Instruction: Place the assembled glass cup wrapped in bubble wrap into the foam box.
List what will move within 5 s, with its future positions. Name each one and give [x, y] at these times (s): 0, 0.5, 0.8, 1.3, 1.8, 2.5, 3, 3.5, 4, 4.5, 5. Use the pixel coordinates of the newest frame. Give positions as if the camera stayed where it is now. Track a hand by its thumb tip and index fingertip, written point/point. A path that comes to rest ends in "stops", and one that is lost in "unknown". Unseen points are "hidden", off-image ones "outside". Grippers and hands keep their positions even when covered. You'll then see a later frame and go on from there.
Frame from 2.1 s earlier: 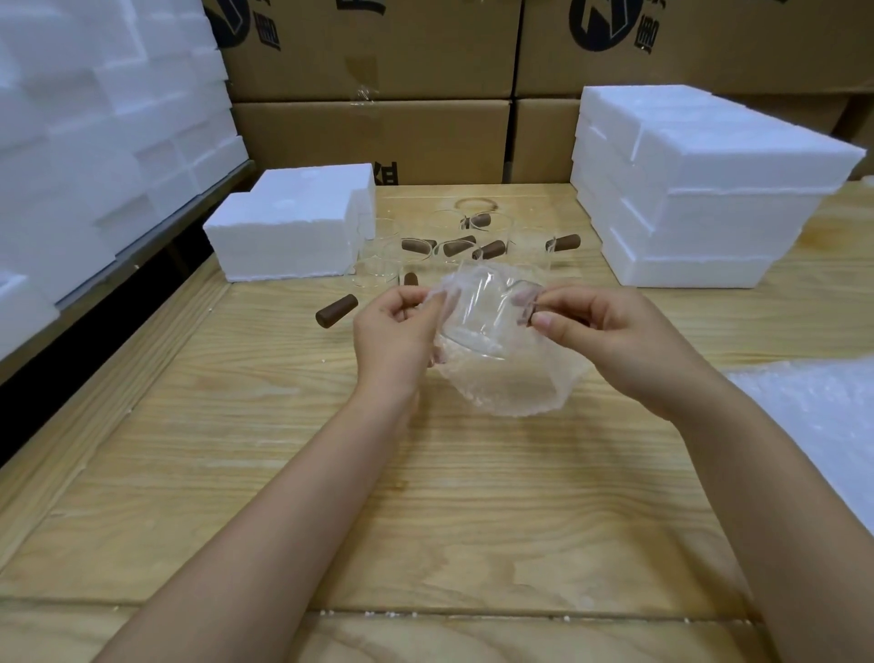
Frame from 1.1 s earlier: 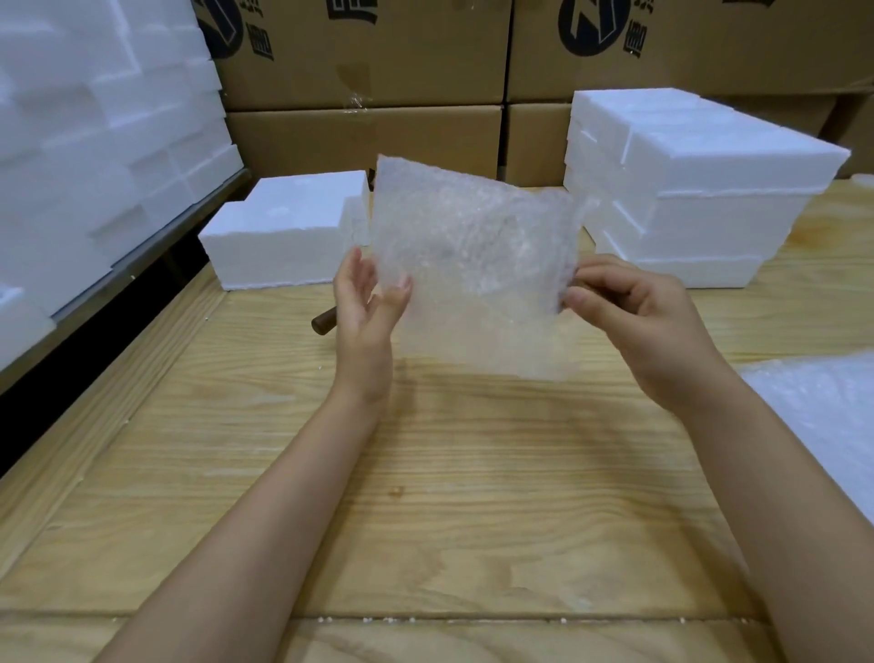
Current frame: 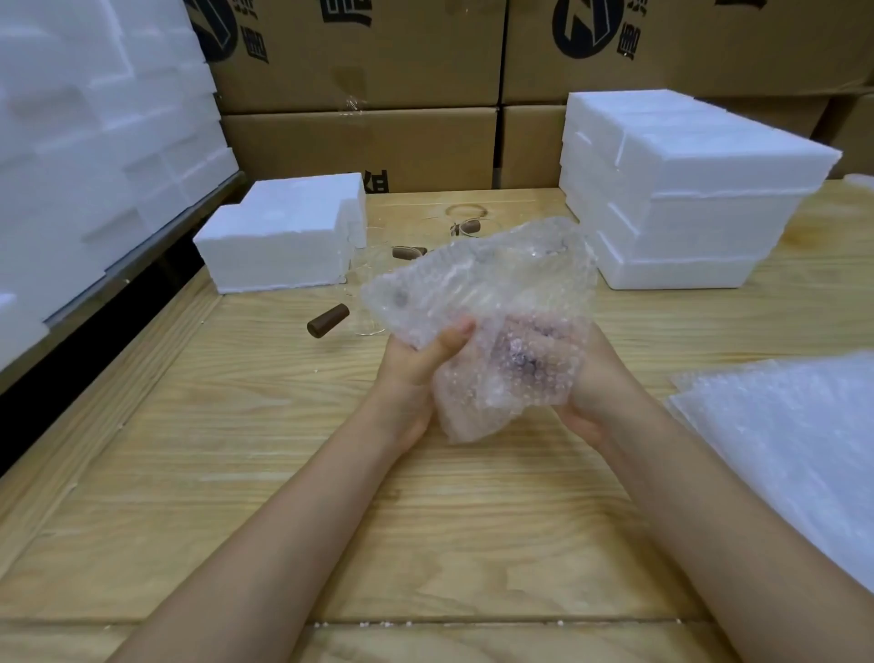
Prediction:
glass cup with wooden handle: [478, 308] [474, 313] [469, 322] [483, 336] [487, 339] [486, 331] [479, 326] [477, 312] [477, 335] [487, 360] [497, 367]
bubble wrap bag: [489, 321] [497, 324] [499, 340] [513, 346] [515, 353] [516, 349] [521, 316] [505, 270] [510, 276] [495, 327] [525, 335]
left hand: [494, 324]/[477, 291] [464, 323]/[456, 301] [487, 327]/[436, 285] [470, 323]/[447, 278] [462, 314]/[462, 294] [444, 314]/[451, 297] [452, 322]/[441, 290] [442, 326]/[447, 298] [458, 362]/[468, 323] [479, 401]/[491, 340] [497, 379]/[514, 317]
right hand: [491, 333]/[483, 331] [490, 339]/[485, 337] [481, 347]/[487, 350] [494, 367]/[504, 363] [486, 381]/[474, 366] [493, 358]/[495, 360] [589, 274]/[575, 280] [557, 289]/[552, 289] [563, 274]/[564, 275] [502, 327]/[509, 327] [518, 348]/[523, 364]

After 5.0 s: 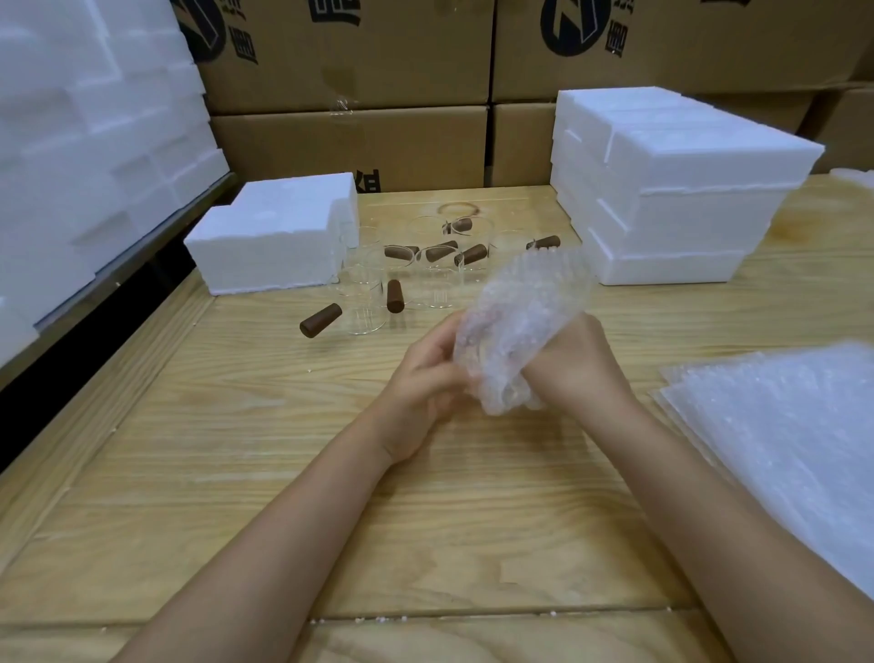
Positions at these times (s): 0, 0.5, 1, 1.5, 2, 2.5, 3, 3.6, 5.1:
glass cup with wooden handle: [489, 364] [467, 362] [493, 358] [456, 347] [484, 350] [498, 349] [482, 351] [480, 333] [435, 324]
bubble wrap bag: [516, 331] [467, 355] [494, 352] [456, 343] [484, 345] [499, 347] [482, 351] [480, 338] [433, 323]
left hand: [488, 375]/[505, 313] [467, 348]/[471, 325] [505, 369]/[502, 292] [471, 357]/[447, 287] [485, 337]/[487, 290] [505, 373]/[495, 291] [503, 370]/[478, 305] [451, 316]/[456, 303] unknown
right hand: [509, 344]/[515, 360] [474, 344]/[477, 357] [512, 351]/[488, 300] [456, 367]/[453, 290] [489, 343]/[480, 300] [512, 359]/[486, 317] [509, 313]/[496, 308] [524, 305]/[522, 314] unknown

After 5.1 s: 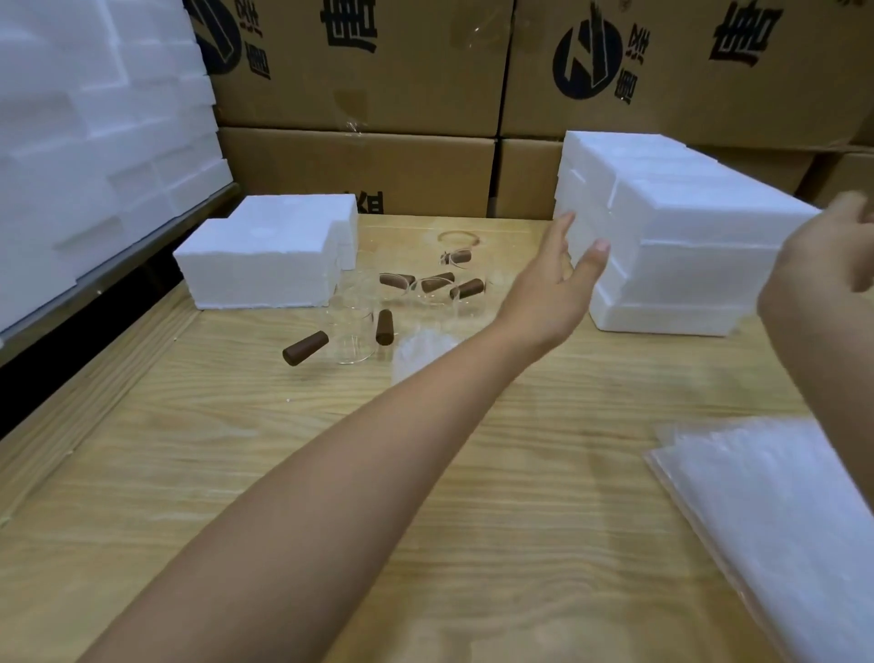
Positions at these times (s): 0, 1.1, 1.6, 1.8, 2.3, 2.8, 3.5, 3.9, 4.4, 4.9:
glass cup with wooden handle: [426, 355] [426, 355] [426, 355] [426, 355] [426, 355] [426, 355] [432, 346] [430, 343] [422, 322] [430, 329]
bubble wrap bag: [423, 353] [423, 353] [423, 353] [423, 353] [423, 353] [423, 353] [431, 346] [429, 343] [422, 322] [429, 329]
white foam box base: [713, 208] hidden hidden hidden hidden [456, 484] stops
white foam box lid: [703, 260] hidden [611, 433] stops

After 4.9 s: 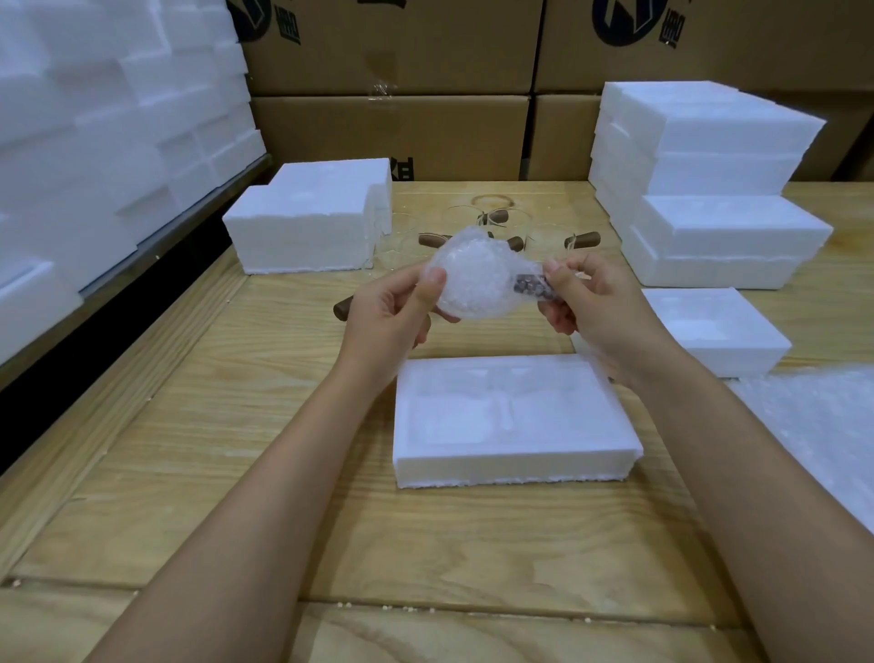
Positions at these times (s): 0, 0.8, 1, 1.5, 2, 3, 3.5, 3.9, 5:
glass cup with wooden handle: [481, 276] [472, 283] [470, 327] [469, 352] [465, 350] [459, 340] stops
bubble wrap bag: [481, 276] [471, 283] [470, 327] [469, 352] [466, 350] [460, 337] [459, 335] [458, 336] [456, 342]
white foam box base: [513, 418] [513, 418] [513, 418] [513, 418] [513, 418] [498, 384] [500, 378] stops
white foam box lid: [707, 329] [707, 329] [707, 329] [707, 329] [707, 329] [707, 329] [707, 329] [707, 329] [515, 159]
left hand: [435, 266]/[452, 279] [437, 291]/[438, 243] [436, 360]/[454, 280] [432, 383]/[456, 303] [430, 377]/[445, 309] [462, 354]/[448, 308] [464, 354]/[453, 298] [469, 356]/[449, 273] [376, 254]/[390, 212]
right hand: [544, 257]/[546, 276] [545, 278]/[556, 278] [546, 311]/[557, 304] [529, 339]/[542, 332] [517, 342]/[527, 335] [509, 342]/[516, 334] [513, 347]/[518, 340] [621, 324]/[585, 299] [597, 226]/[623, 212]

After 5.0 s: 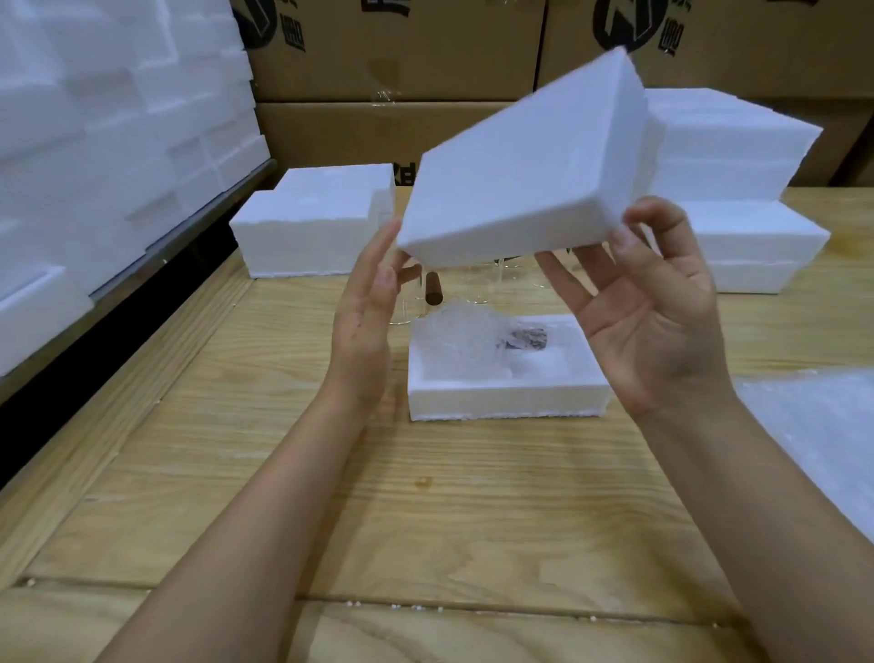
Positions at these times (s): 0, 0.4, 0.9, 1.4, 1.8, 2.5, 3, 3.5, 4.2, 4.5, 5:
white foam box base: [508, 370] [508, 370] [508, 370] [508, 370] [516, 395] [519, 378] [520, 367] [498, 298] [328, 125] [324, 152] [326, 165]
white foam box lid: [526, 171] [506, 261] [513, 315] [516, 333] [517, 332] [521, 312] [520, 311] [506, 238] [322, 79] [320, 109] [323, 125]
left hand: [385, 259]/[398, 218] [378, 251]/[384, 231] [411, 283]/[409, 258] [421, 309]/[418, 276] [460, 404]/[442, 285] [467, 383]/[443, 273] [451, 288]/[448, 274] [416, 236]/[432, 210] [263, 82]/[279, 98] [267, 115]/[283, 121] [275, 107]/[291, 138]
right hand: [602, 234]/[627, 220] [612, 230]/[582, 233] [589, 277]/[580, 258] [584, 299]/[573, 268] [584, 297]/[572, 289] [612, 286]/[571, 275] [601, 274]/[567, 286] [621, 235]/[599, 191] [386, 53]/[390, 46] [377, 90]/[384, 83] [380, 112]/[373, 149]

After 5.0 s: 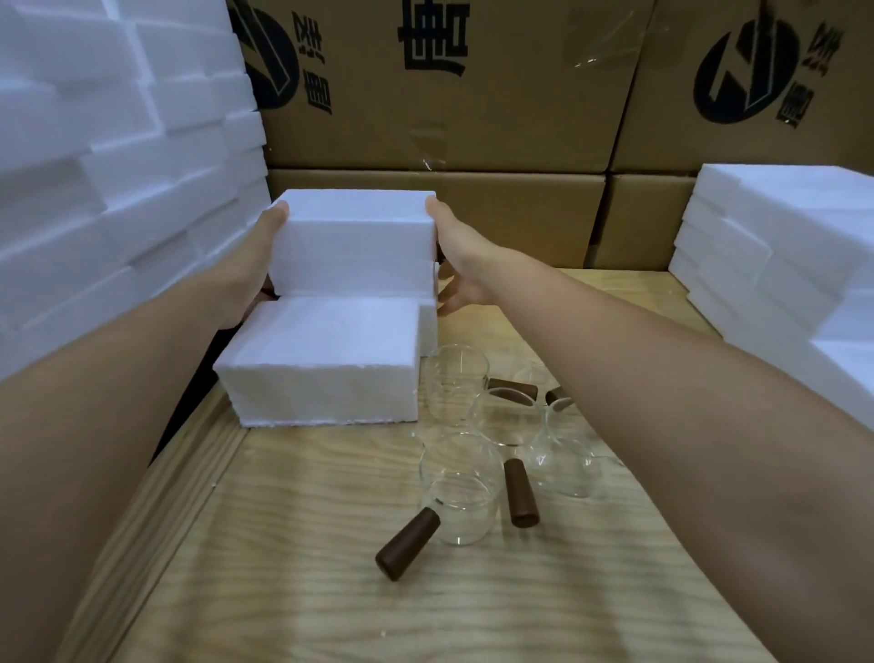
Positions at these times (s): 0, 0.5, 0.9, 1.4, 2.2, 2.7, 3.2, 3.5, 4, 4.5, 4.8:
glass cup with wooden handle: [688, 425] [688, 425] [688, 425] [688, 425] [680, 421] [742, 550] [694, 634] [696, 625] [699, 638] [671, 613] [665, 617]
left hand: [289, 196]/[309, 229] [186, 202]/[221, 249] [170, 299]/[230, 313] [518, 543]/[566, 567] [559, 559]/[603, 582] outside/[653, 518] outside/[698, 603] outside/[696, 564] outside/[698, 558] [665, 656]/[660, 550] [674, 660]/[650, 547]
right hand: [429, 201]/[414, 240] [448, 179]/[465, 215] [717, 257]/[657, 245] [803, 548]/[769, 555] [653, 413]/[712, 348] [693, 533]/[782, 436] outside/[703, 562] [834, 632]/[836, 528] [750, 580]/[793, 597] outside/[705, 551] outside/[706, 596]

